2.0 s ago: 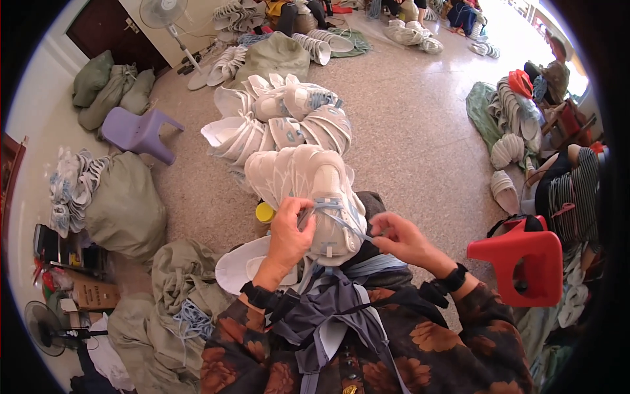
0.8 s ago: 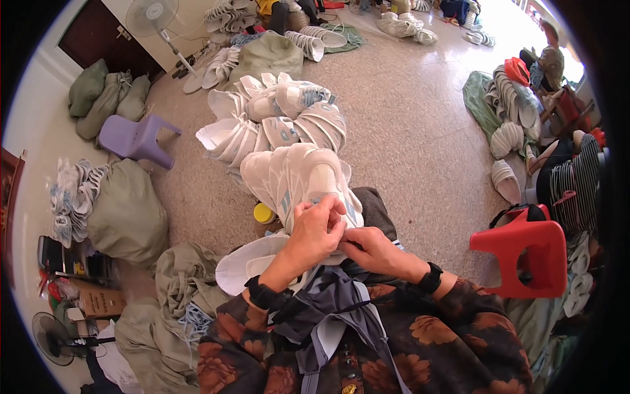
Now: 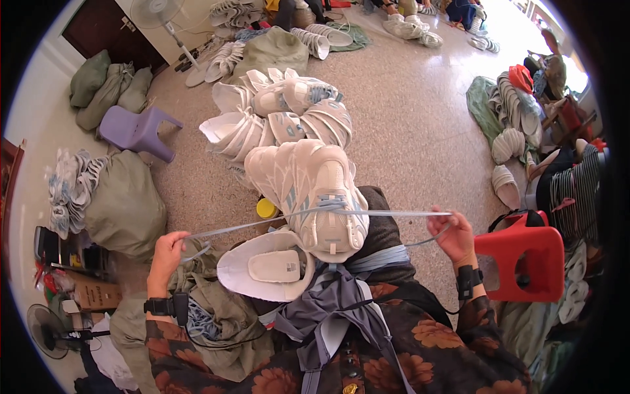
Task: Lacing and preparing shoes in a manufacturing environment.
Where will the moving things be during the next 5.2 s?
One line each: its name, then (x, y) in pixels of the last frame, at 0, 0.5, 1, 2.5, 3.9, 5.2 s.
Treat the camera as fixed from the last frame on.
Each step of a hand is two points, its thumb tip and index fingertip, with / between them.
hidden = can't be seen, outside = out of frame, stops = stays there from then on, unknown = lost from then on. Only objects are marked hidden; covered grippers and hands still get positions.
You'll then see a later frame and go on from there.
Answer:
left hand: (181, 240)/(188, 236) (137, 282)/(137, 283) (255, 231)/(258, 230) (357, 239)/(345, 211) (223, 264)/(226, 260) (231, 258)/(230, 260)
right hand: (456, 208)/(456, 222) (528, 215)/(525, 219) (453, 206)/(451, 204) (365, 211)/(366, 208) (357, 213)/(361, 206) (362, 224)/(366, 218)

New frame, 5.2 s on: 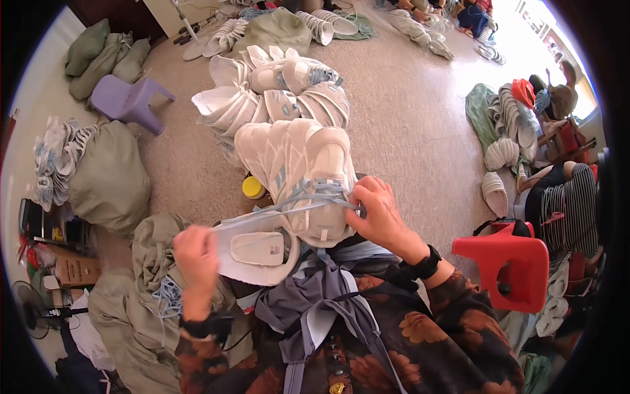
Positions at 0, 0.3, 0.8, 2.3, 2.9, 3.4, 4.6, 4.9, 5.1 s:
light blue shoelace: (318, 197) (322, 192) (336, 193) (324, 187) (331, 189) (323, 190) (326, 193) stops
left hand: (213, 236)/(211, 238) (192, 297)/(188, 292) (321, 201)/(322, 194) (303, 198)/(297, 183) (307, 192)/(312, 180) (302, 202)/(302, 188) (313, 206)/(310, 197) (314, 211)/(305, 200) (312, 206)/(305, 196)
right hand: (352, 211)/(357, 205) (348, 213)/(352, 194) (367, 214)/(366, 206) (399, 198)/(398, 193) (374, 198)/(370, 186) (351, 202)/(354, 202) (344, 205)/(353, 207) (390, 213)/(396, 218) (402, 221)/(406, 226)

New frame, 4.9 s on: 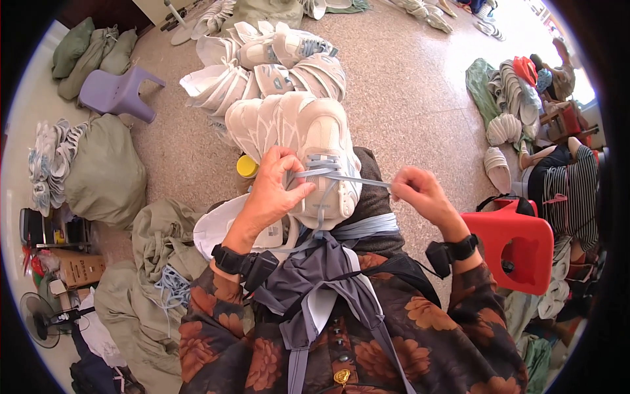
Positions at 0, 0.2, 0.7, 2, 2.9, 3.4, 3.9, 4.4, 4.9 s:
left hand: (311, 190)/(301, 178) (309, 184)/(301, 173) (301, 182)/(295, 173) (326, 186)/(331, 178) (146, 206)/(151, 200) (114, 207)/(111, 210) (298, 191)/(300, 186) (301, 178)/(301, 176) (330, 204)/(324, 193)
right hand: (393, 189)/(399, 194) (406, 197)/(410, 203) (340, 186)/(341, 171) (346, 223)/(347, 220) (489, 170)/(486, 190) (526, 177)/(522, 176) (359, 191)/(350, 189) (363, 181)/(356, 178) (362, 184)/(358, 179)

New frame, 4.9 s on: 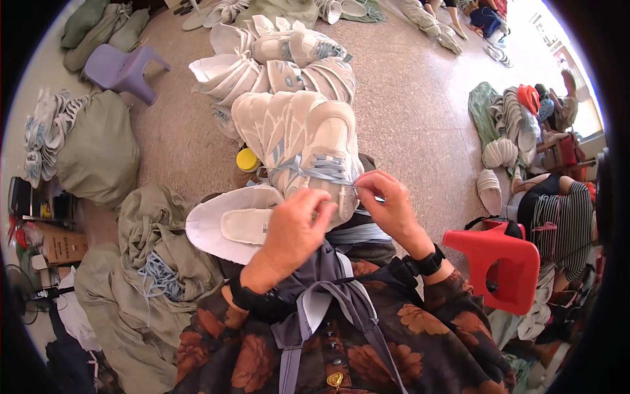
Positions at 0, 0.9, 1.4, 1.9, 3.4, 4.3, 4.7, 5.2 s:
left hand: (329, 206)/(325, 195) (342, 202)/(343, 184) (324, 203)/(330, 203) (269, 216)/(266, 204) (311, 195)/(304, 173) (303, 183)/(298, 182) (290, 164)/(284, 156) (307, 185)/(304, 188)
right hand: (362, 190)/(359, 185) (356, 189)/(358, 178) (352, 197)/(359, 182) (349, 187)/(354, 179) (343, 195)/(342, 180) (453, 206)/(455, 204) (373, 186)/(373, 175) (349, 185)/(353, 182)

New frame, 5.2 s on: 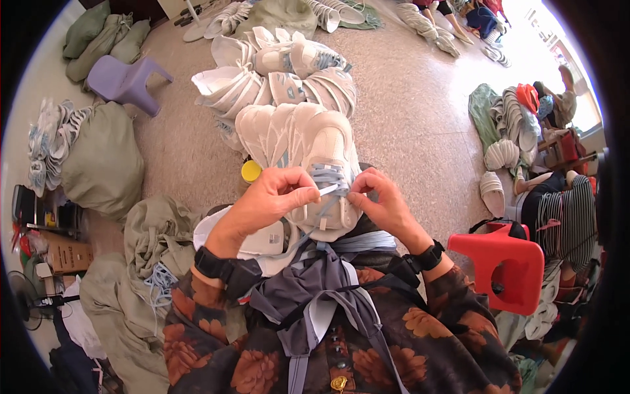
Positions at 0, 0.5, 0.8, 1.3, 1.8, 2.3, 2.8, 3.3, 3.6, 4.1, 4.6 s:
light blue shoelace: (329, 182) (334, 188) (333, 185) (327, 184) (337, 189) (286, 209) (323, 191) (333, 191) (298, 198) (333, 182) (314, 194)
left hand: (312, 196)/(309, 199) (322, 206)/(309, 195) (309, 209)/(301, 195) (308, 224)/(315, 216) (331, 204)/(334, 191) (331, 206)/(336, 195) (342, 225)/(345, 206) (328, 202)/(335, 191) (335, 222)/(341, 203) (330, 200)/(339, 191) (338, 219)/(341, 202)
right hand: (353, 195)/(357, 192) (430, 216)/(434, 218) (413, 213)/(415, 214) (346, 203)/(345, 193) (358, 220)/(365, 225) (290, 215)/(293, 226) (334, 208)/(344, 214) (390, 218)/(393, 223) (323, 159)/(311, 170) (354, 210)/(358, 210) (314, 151)/(323, 168)

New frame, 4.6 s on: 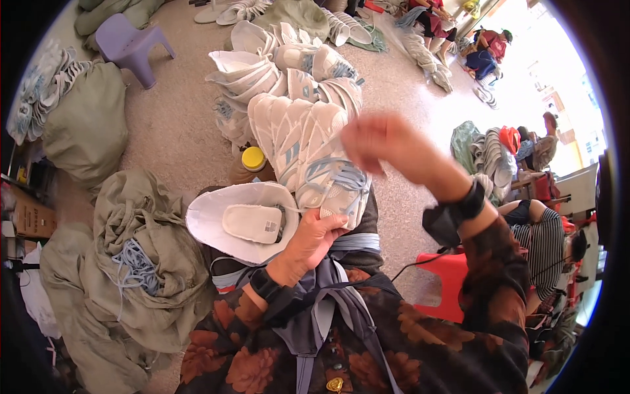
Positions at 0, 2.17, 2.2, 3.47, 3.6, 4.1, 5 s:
white sneaker upper with blue stripes: (345, 174) (345, 175) (344, 173) (349, 182) (346, 181) (344, 181) (357, 180)
light blue shoelace: (345, 178) (331, 182) (330, 181) (342, 185) (342, 188) (345, 191) (356, 188)
left hand: (343, 213)/(345, 197) (335, 205)/(336, 193) (335, 205)/(336, 193) (339, 199)/(342, 193) (340, 201)/(342, 194) (330, 208)/(334, 201) (341, 246)/(343, 242)
right hand: (355, 139)/(356, 156) (349, 195)/(353, 191) (350, 193)/(355, 189) (357, 207)/(363, 210) (370, 212)/(376, 217) (408, 235)/(409, 235) (352, 229)/(352, 228)

